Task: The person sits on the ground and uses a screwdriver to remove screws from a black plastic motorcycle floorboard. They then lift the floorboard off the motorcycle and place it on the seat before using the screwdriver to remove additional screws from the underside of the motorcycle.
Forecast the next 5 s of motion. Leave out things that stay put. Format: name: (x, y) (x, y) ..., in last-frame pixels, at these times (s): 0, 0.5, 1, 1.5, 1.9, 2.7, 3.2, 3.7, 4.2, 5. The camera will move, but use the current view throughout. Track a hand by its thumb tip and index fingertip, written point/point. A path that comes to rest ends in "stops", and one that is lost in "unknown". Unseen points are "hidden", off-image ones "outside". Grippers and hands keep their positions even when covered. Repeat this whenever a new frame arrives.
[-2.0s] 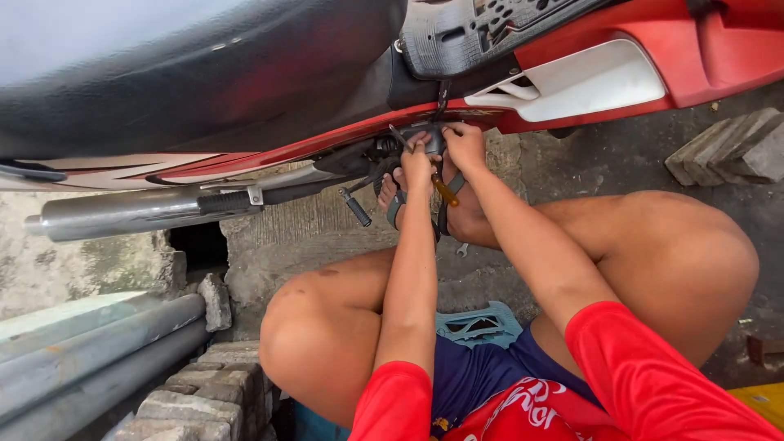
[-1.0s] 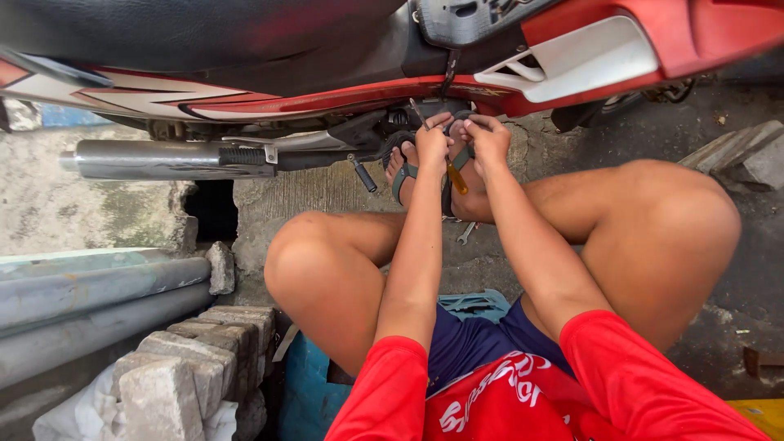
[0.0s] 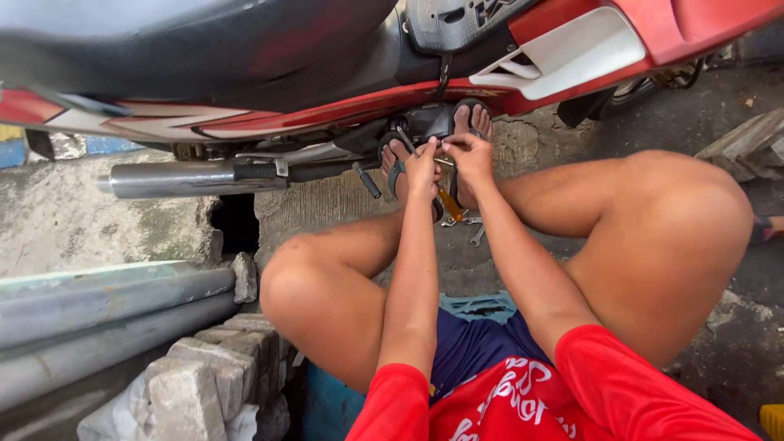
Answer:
yellow-handled screwdriver: (435, 184) (429, 151) (441, 181) (452, 173) (451, 174) (450, 165) (452, 155) stops
left hand: (435, 140)/(441, 144) (440, 119)/(439, 121) (441, 112)/(439, 112) (438, 106)/(438, 106) stops
right hand: (444, 142)/(446, 135) (442, 152)/(448, 143) (444, 201)/(445, 194) (454, 202)/(455, 194) (455, 198)/(456, 192) (453, 193)/(454, 186) (456, 184)/(457, 176) stops

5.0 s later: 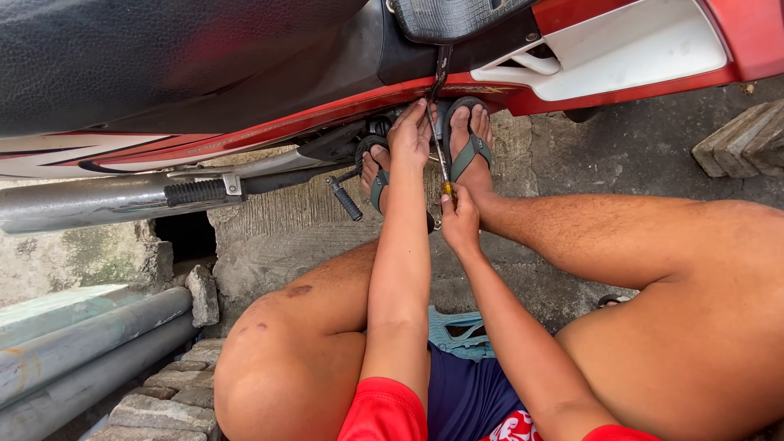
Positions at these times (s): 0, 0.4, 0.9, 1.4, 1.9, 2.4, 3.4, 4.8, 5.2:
yellow-handled screwdriver: (442, 163) (438, 163) (442, 160) (443, 163) (443, 161) (441, 167) (443, 167) (462, 172) (486, 177)
left hand: (424, 100)/(422, 100) (426, 98)/(423, 98) (425, 98)/(424, 97) (425, 98)/(425, 97) (423, 98)/(429, 98) (422, 97)/(424, 98) (427, 99)/(437, 99) (422, 117)/(423, 112) (433, 142)/(433, 139)
right hand: (445, 196)/(447, 185) (436, 199)/(449, 189) (442, 197)/(451, 185) (442, 198)/(450, 186) (443, 204)/(457, 185) (439, 206)/(452, 183) (445, 200)/(452, 191) (465, 202)/(471, 194) (485, 205)/(484, 200)

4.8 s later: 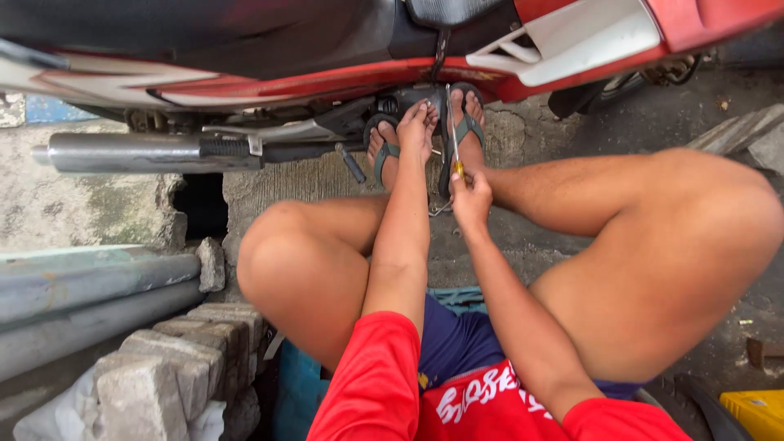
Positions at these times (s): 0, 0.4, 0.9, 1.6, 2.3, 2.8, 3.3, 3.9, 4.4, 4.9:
yellow-handled screwdriver: (456, 147) (475, 147) (481, 64) (463, 48) (507, 93) (535, 168) (511, 170) (455, 64) (455, 67) (471, 80)
left hand: (425, 103)/(426, 100) (432, 122)/(433, 120) (425, 128)/(424, 126) (422, 114)/(423, 111) (442, 112)/(441, 111) (428, 122)/(429, 116) (415, 123)/(415, 119) (443, 97)/(441, 89) (433, 85)/(429, 81) (429, 89)/(425, 87)
right hand: (457, 173)/(462, 168) (473, 171)/(472, 169) (461, 84)/(462, 81) (443, 65)/(449, 69) (475, 123)/(475, 111) (503, 189)/(498, 188) (487, 198)/(482, 195) (434, 79)/(442, 74) (435, 67)/(441, 72) (449, 102)/(448, 97)

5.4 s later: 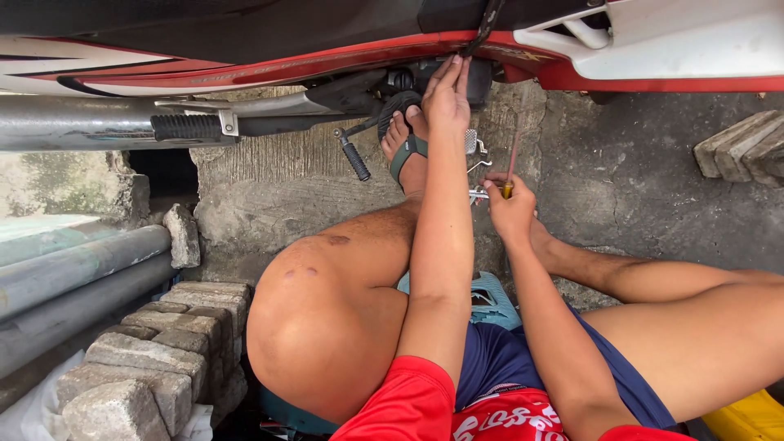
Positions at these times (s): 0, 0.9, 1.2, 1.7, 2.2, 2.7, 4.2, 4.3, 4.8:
yellow-handled screwdriver: (511, 165) (472, 128) (470, 125) (471, 128) (468, 128) (473, 129) (465, 125) stops
right hand: (488, 182)/(488, 175) (480, 161)/(478, 154) (478, 153)/(476, 146) (477, 157)/(478, 148) (461, 162)/(475, 144) (472, 160)/(476, 146) (467, 158)/(465, 144) stops

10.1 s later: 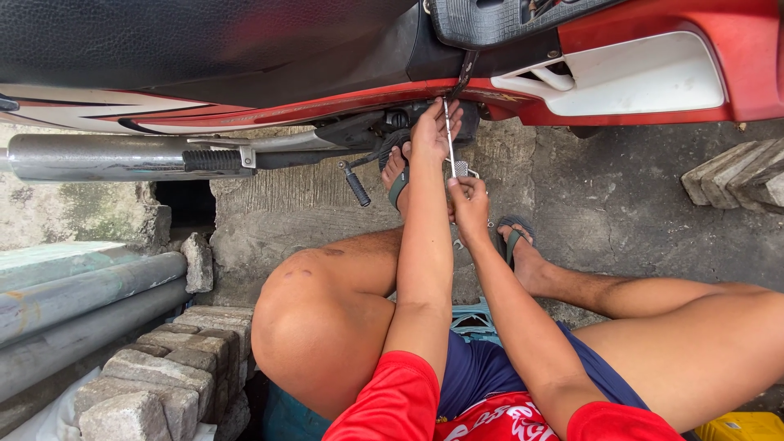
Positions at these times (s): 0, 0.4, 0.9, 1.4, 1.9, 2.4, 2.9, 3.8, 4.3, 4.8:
yellow-handled screwdriver: (451, 154) (453, 157) (449, 158) (449, 158) (453, 156) (448, 154) (442, 153) (432, 155) (437, 156) (446, 154)
left hand: (441, 97)/(446, 98) (441, 97)/(444, 99) (441, 98)/(450, 99) (445, 96)/(445, 99) (439, 96)/(437, 98) (481, 30)/(467, 19) (439, 120)/(429, 93) (445, 114)/(439, 83) (462, 108)/(459, 79) (433, 97)/(444, 94)
right hand: (454, 181)/(458, 181) (462, 178)/(455, 182) (455, 181)/(446, 183) (453, 183)/(450, 186) (453, 180)/(454, 186) (443, 174)/(443, 181) (435, 172)/(440, 178) (434, 168)/(420, 179) (437, 171)/(429, 178) (451, 167)/(436, 173)

